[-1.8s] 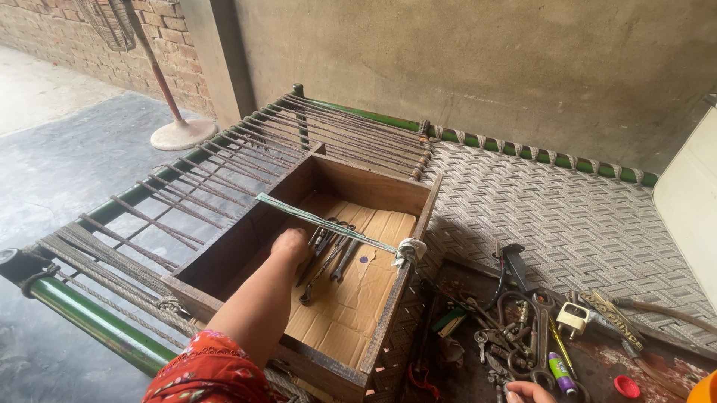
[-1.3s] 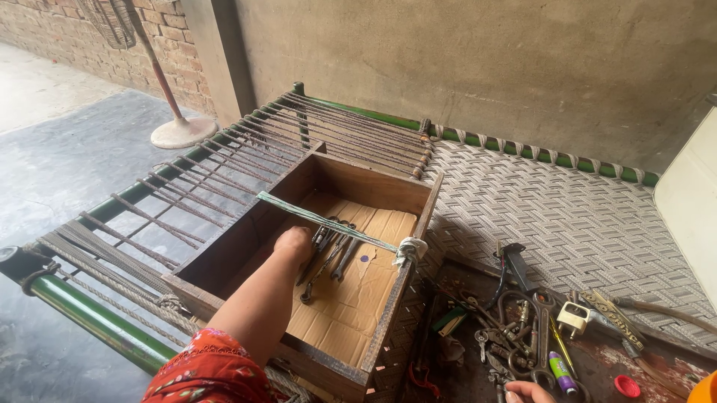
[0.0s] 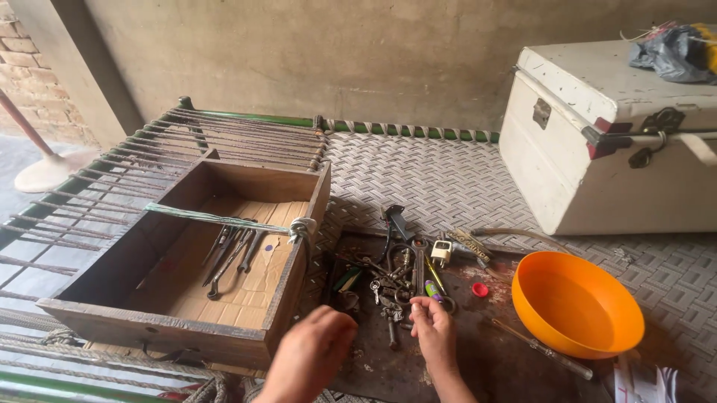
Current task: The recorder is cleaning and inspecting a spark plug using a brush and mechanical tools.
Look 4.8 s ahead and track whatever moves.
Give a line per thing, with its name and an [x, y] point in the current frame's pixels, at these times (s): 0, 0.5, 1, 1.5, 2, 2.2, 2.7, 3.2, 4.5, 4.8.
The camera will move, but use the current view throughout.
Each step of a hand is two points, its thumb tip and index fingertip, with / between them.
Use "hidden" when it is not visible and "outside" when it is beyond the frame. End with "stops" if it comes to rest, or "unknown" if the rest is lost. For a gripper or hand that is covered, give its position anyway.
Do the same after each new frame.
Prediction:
clear-handled tester screwdriver: [546, 349] [546, 349] [546, 349] [551, 350] [479, 320] [438, 320] [423, 328] [420, 323] [429, 325] [425, 327]
small grey scouring wad: hidden hidden hidden hidden hidden hidden hidden [349, 310] [385, 332] [382, 330]
left hand: [350, 334]/[350, 328] [369, 322]/[373, 307] [360, 325]/[368, 309] [358, 331]/[360, 297] [353, 329]/[354, 295] [346, 322]/[351, 296] [349, 317]/[350, 300] [351, 311]/[349, 304] [380, 337]/[380, 326] [377, 335]/[377, 324]
right hand: [415, 305]/[411, 302] [409, 308]/[408, 306] [430, 308]/[428, 304] [497, 342]/[491, 321] [469, 307]/[468, 299] [468, 313]/[464, 306] [465, 318]/[462, 313] [460, 318]/[458, 313] [445, 323]/[444, 319] [443, 324]/[444, 325]

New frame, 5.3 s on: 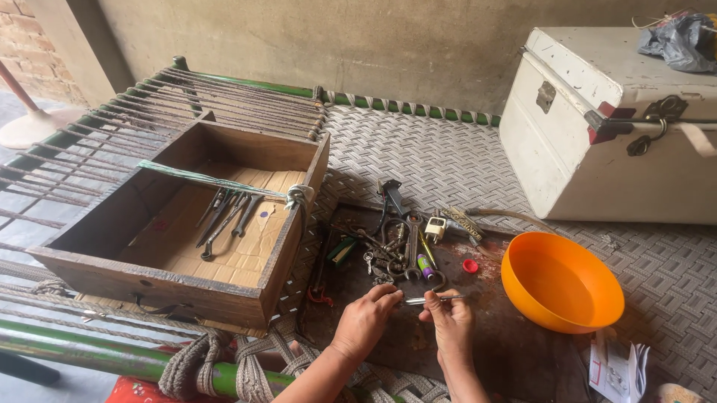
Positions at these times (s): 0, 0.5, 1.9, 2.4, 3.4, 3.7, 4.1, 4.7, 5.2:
small grey scouring wad: [395, 300] [378, 302] [386, 296] [371, 299] [393, 300] [389, 297] [372, 298] [394, 299] [395, 298]
left hand: [394, 309]/[399, 295] [370, 305]/[376, 293] [379, 306]/[387, 293] [359, 304]/[370, 293] [381, 307]/[394, 291] [377, 307]/[389, 290] [359, 305]/[369, 289] [388, 306]/[393, 292] [380, 309]/[394, 289]

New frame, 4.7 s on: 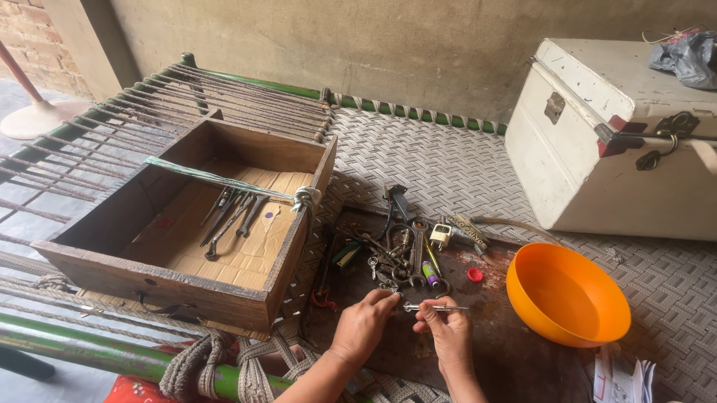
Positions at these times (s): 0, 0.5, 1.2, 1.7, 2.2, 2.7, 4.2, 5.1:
clear-handled tester screwdriver: [421, 308] [421, 308] [418, 304] [423, 306] [423, 308] [421, 307] [421, 306] [428, 295]
small grey scouring wad: [398, 303] [398, 302] [375, 301] [396, 302] [400, 303] [383, 303] [381, 304] [393, 312]
left hand: [392, 311]/[397, 296] [384, 313]/[398, 294] [364, 306]/[373, 292] [391, 310]/[394, 296] [390, 312]/[398, 295] [372, 307]/[381, 294] [376, 309]/[380, 296] [391, 327]/[396, 298]
right hand: [424, 305]/[423, 307] [423, 304]/[422, 308] [426, 305]/[425, 301] [426, 303]/[426, 310] [423, 304]/[426, 311] [426, 305]/[427, 303] [426, 304]/[425, 308] [409, 310]/[411, 300]

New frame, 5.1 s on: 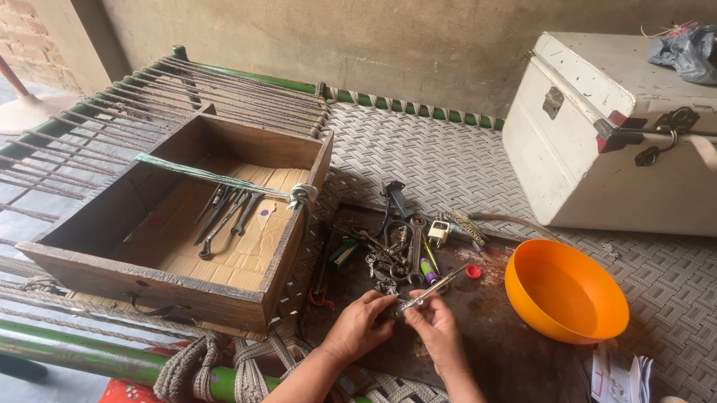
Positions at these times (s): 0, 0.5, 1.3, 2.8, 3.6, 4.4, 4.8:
clear-handled tester screwdriver: [427, 292] [431, 295] [419, 302] stops
small grey scouring wad: [391, 310] [375, 286] [384, 292] [375, 301] [385, 301] [377, 300] [378, 301]
left hand: [389, 325]/[394, 295] [375, 291]/[374, 276] [380, 292]/[379, 280] [369, 304]/[374, 297] [382, 307]/[385, 296] [372, 303]/[377, 296] [373, 304]/[376, 296]
right hand: [408, 308]/[409, 297] [422, 300]/[416, 292] [434, 297]/[427, 296] [427, 303]/[428, 287] [428, 303]/[434, 307] [431, 303]/[435, 284] [433, 303]/[435, 301]

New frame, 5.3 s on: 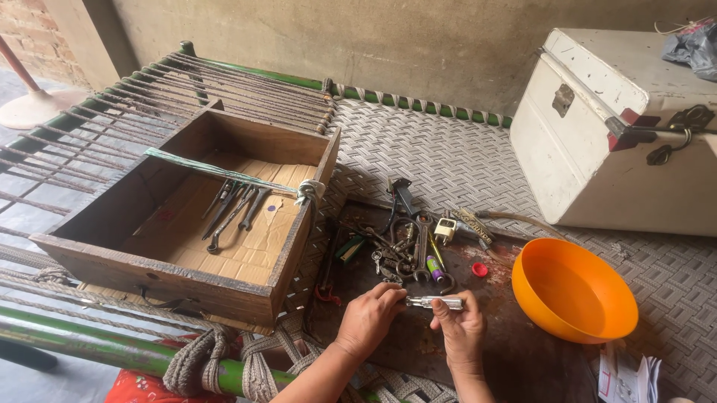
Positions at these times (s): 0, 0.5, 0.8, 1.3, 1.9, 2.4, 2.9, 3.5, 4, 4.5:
clear-handled tester screwdriver: [423, 301] [422, 301] [422, 301] [424, 304] [421, 303] [422, 300] [424, 303] [423, 303] [423, 301] [440, 301]
small grey scouring wad: [401, 299] [392, 299] [390, 298] [402, 300] [393, 298] [388, 298] [403, 301] [398, 300] [384, 298] [389, 300]
left hand: [402, 306]/[402, 294] [390, 304]/[392, 293] [389, 304]/[391, 292] [404, 307]/[402, 296] [391, 305]/[391, 295] [387, 301]/[387, 292] [404, 306]/[403, 294] [397, 305]/[397, 295] [380, 301]/[383, 293] [389, 303]/[388, 295]
right hand: [435, 301]/[444, 306] [438, 300]/[444, 302] [443, 301]/[441, 287] [435, 305]/[441, 309] [437, 302]/[441, 306] [438, 301]/[437, 292] [433, 304]/[441, 309] [434, 302]/[440, 308] [437, 300]/[441, 305] [468, 295]/[464, 299]

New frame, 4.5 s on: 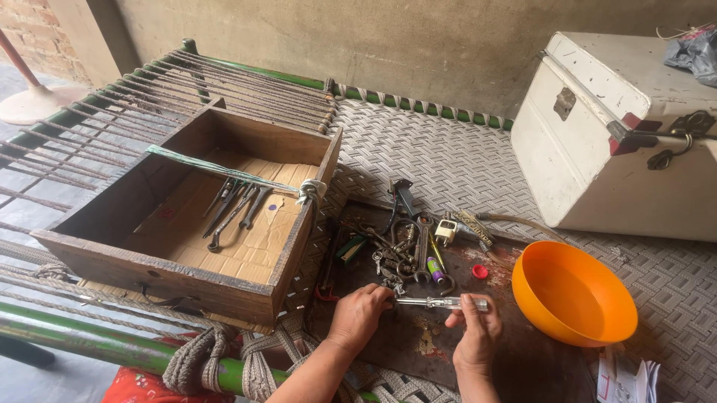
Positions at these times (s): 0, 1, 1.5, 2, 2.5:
clear-handled tester screwdriver: [440, 302] [444, 294] [398, 304] stops
small grey scouring wad: [390, 300] [370, 282] [367, 272] [370, 271] [378, 273]
left hand: [389, 304]/[388, 295] [374, 283]/[375, 275] [360, 273]/[365, 261] [359, 270]/[365, 269] [368, 276]/[373, 267]
right hand: [468, 297]/[464, 300] [477, 297]/[474, 300] [410, 316]/[403, 308] [408, 314]/[404, 315] [409, 313]/[399, 320]

